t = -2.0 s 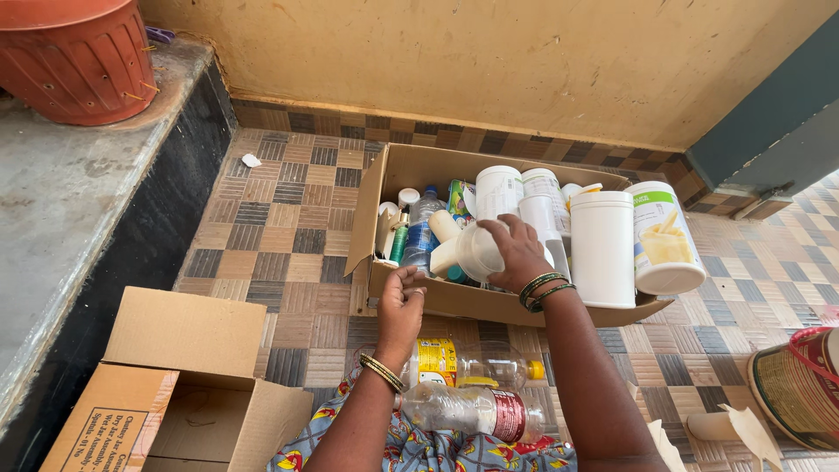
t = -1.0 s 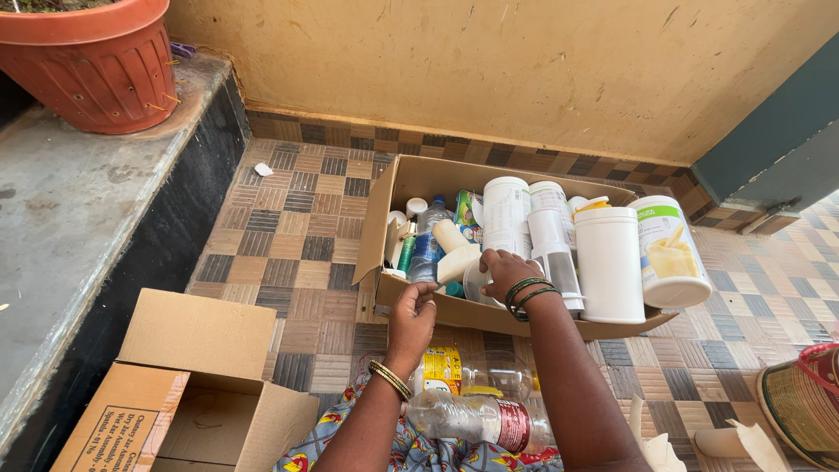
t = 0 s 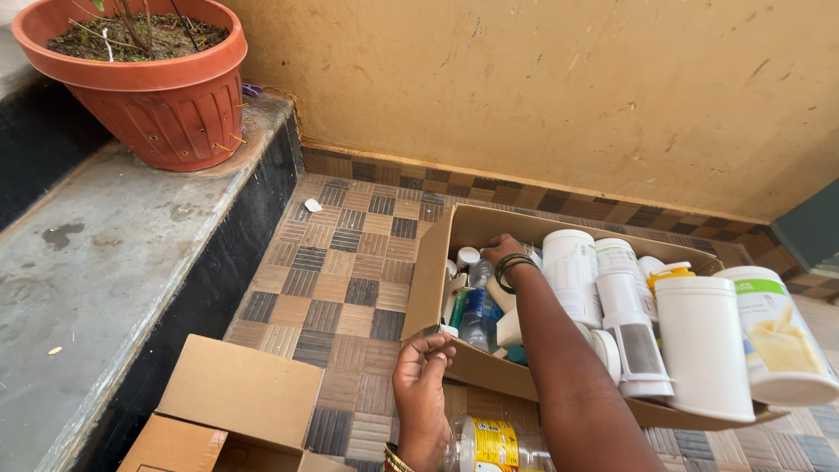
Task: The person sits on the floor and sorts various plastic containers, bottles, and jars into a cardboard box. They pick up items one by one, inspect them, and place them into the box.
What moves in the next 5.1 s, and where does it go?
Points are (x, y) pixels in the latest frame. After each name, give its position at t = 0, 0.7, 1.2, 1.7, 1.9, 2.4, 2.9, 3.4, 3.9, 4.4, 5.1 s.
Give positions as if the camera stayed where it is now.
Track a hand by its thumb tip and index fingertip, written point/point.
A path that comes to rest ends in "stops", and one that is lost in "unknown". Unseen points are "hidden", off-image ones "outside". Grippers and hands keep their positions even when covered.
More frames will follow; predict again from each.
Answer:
Aquafina bottle with blue cap: (478, 308) (473, 291) (502, 290) (632, 402) outside outside outside outside outside outside outside
left hand: (444, 355)/(442, 341) (472, 333)/(463, 305) (511, 310)/(463, 263) (570, 354)/(538, 301) (599, 427)/(602, 391) outside outside/(588, 418) outside/(580, 422) outside/(599, 438) outside outside/(577, 431)
right hand: (483, 253)/(494, 245) (462, 251)/(469, 246) (487, 292)/(484, 254) (585, 375)/(584, 316) (671, 452)/(648, 393) outside outside outside outside outside outside

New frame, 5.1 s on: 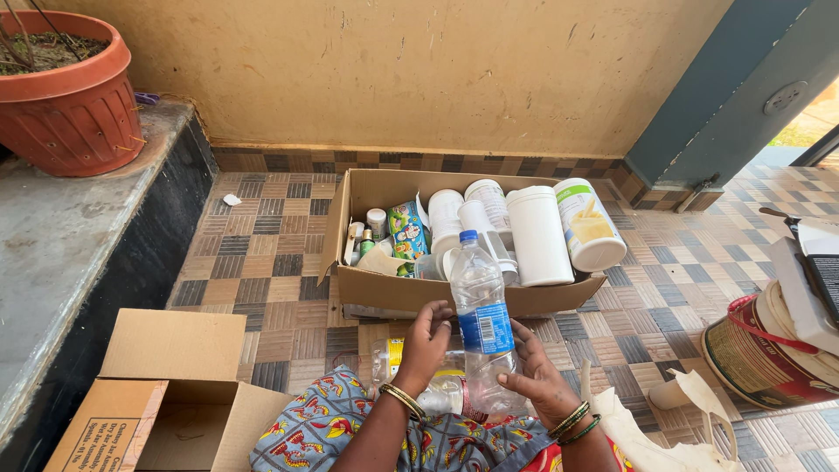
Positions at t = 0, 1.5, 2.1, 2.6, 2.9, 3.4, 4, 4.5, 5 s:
Aquafina bottle with blue cap: (484, 324) (496, 316) (491, 313) (468, 301) (459, 298) (444, 285) (424, 258) (386, 224) (368, 218)
left hand: (449, 326)/(447, 302) (463, 343)/(470, 322) (471, 343)/(471, 323) (450, 324)/(457, 311) (452, 325)/(451, 306) (432, 306)/(440, 297) (426, 293)/(411, 271) (375, 270)/(371, 254) (372, 240)/(364, 232)
right hand: (500, 378)/(506, 322) (492, 338)/(511, 312) (483, 341)/(505, 308) (470, 345)/(498, 300) (465, 345)/(489, 300) (461, 347)/(474, 307) (426, 326)/(452, 279) (392, 243)/(410, 230) (362, 268)/(369, 236)

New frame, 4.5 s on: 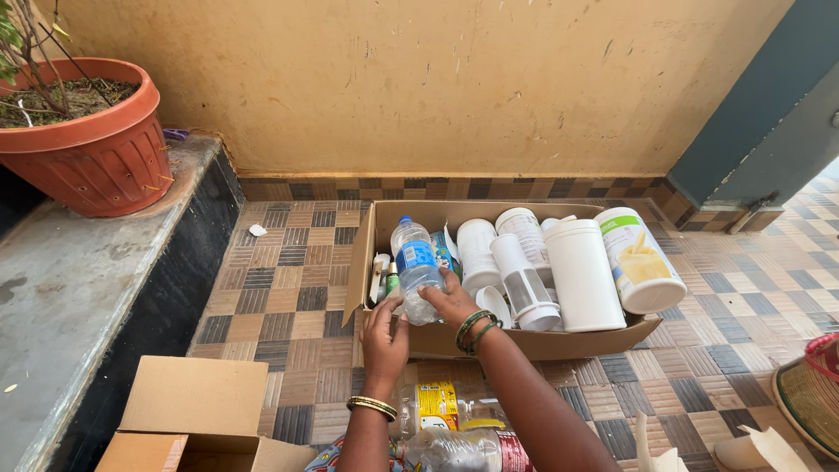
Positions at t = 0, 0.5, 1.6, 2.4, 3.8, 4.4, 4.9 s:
Aquafina bottle with blue cap: (416, 266) (396, 257) stops
white mesh filter cylinder: (524, 282) (524, 282) (514, 267) (474, 289) (508, 347) (505, 347) (505, 341)
left hand: (404, 316)/(400, 299) (401, 284)/(392, 274) (423, 288)/(402, 276) (466, 316)/(441, 269) (500, 367)/(489, 309) (494, 358)/(486, 307) (486, 356)/(483, 306)
right hand: (423, 287)/(440, 269) (390, 305)/(396, 270) (508, 294)/(537, 258) (506, 294)/(484, 272) (499, 371)/(534, 318) (488, 373)/(526, 318) (494, 365)/(517, 317)

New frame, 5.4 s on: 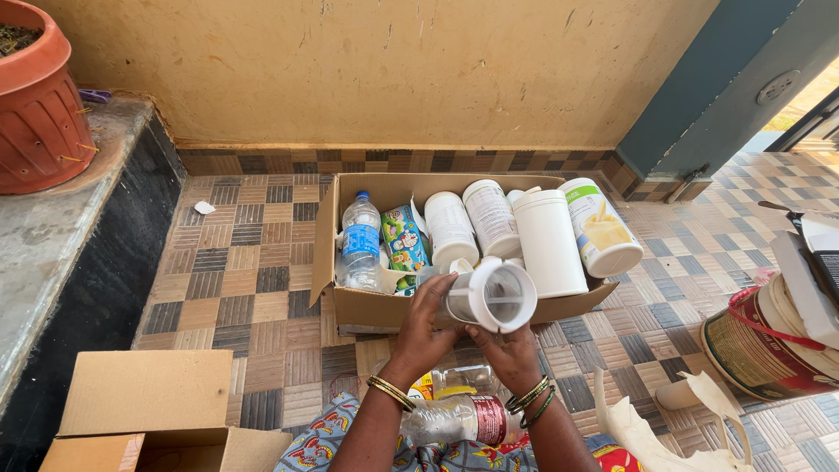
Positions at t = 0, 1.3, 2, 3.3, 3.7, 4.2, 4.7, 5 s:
clear jar with white lid: (448, 271) (448, 271) (448, 271) (430, 253) (406, 261) (417, 266) (427, 260) (432, 263)
white mesh filter cylinder: (485, 296) (414, 234) (394, 222) stops
left hand: (466, 328)/(455, 275) (373, 272)/(380, 270) (359, 270)/(364, 267) (394, 276)/(387, 261) (394, 277)/(387, 264) (400, 279)/(397, 264) (396, 278)/(392, 264) (371, 276)/(367, 267)
right hand: (471, 332)/(488, 297) (420, 246)/(439, 231) (385, 257)/(398, 224) (464, 258)/(453, 245) (450, 278)/(448, 256) (422, 310)/(438, 250) (425, 291)/(442, 241) (426, 285)/(448, 247)

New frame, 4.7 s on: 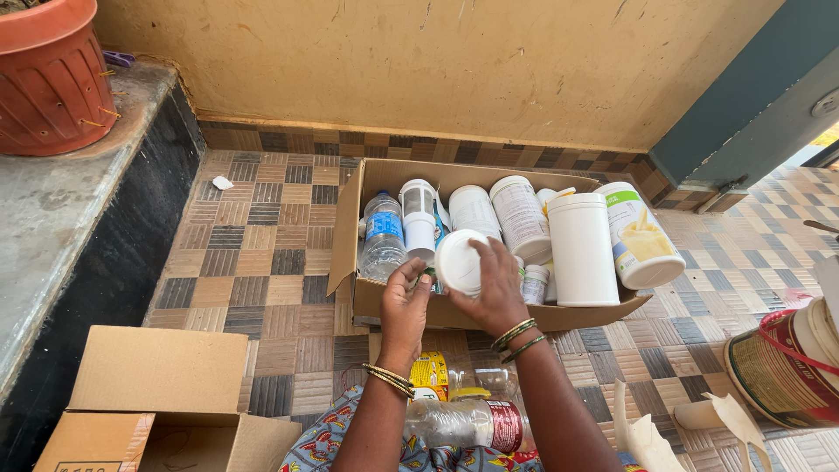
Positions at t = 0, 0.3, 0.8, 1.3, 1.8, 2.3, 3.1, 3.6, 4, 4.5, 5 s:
clear jar with white lid: (463, 262) (463, 264) (441, 278) (450, 283) stops
large plain white canister: (582, 249) (582, 249) (582, 249) (587, 251) (580, 249) (575, 247) (544, 359) (557, 388) (565, 396) (571, 415) (559, 401)
left hand: (426, 276)/(421, 261) (399, 272)/(395, 262) (401, 275)/(396, 267) (407, 276)/(406, 269) (413, 279)/(412, 270) (425, 281)/(425, 271) (479, 332)/(484, 323) (481, 360)/(480, 347) (520, 385)/(489, 339) (529, 411)/(495, 350) (523, 433)/(484, 349)
right hand: (453, 293)/(476, 242) (452, 285)/(477, 248) (450, 286)/(447, 269) (547, 261)/(563, 251) (548, 289)/(615, 252) (557, 288)/(599, 258) (538, 395)/(549, 343) (533, 418)/(548, 354) (540, 412)/(563, 359) (528, 424)/(575, 360) (514, 427)/(546, 361)

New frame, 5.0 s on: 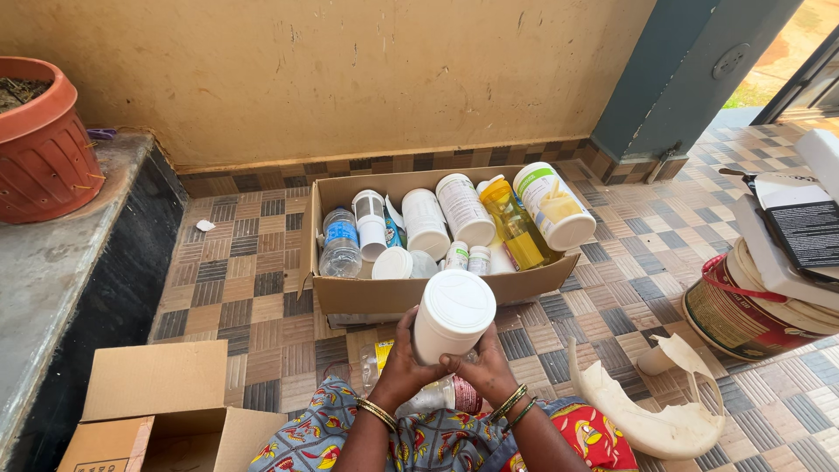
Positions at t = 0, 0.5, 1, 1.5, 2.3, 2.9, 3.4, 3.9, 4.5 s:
large plain white canister: (452, 319) (452, 321) (447, 325) (446, 321) (404, 317) (437, 304) (430, 302) (434, 295) (410, 211)
left hand: (455, 366)/(417, 306) (452, 369)/(414, 309) (449, 370)/(414, 310) (449, 369)/(413, 310) (379, 329)/(389, 311) (411, 326)/(407, 310) (407, 325)/(407, 307) (434, 327)/(406, 289) (418, 226)/(385, 209)
right hand: (441, 359)/(470, 307) (439, 363)/(470, 312) (434, 371)/(464, 311) (437, 365)/(467, 306) (432, 369)/(438, 326) (433, 353)/(466, 307) (442, 345)/(450, 314) (457, 316)/(462, 292) (430, 238)/(434, 223)

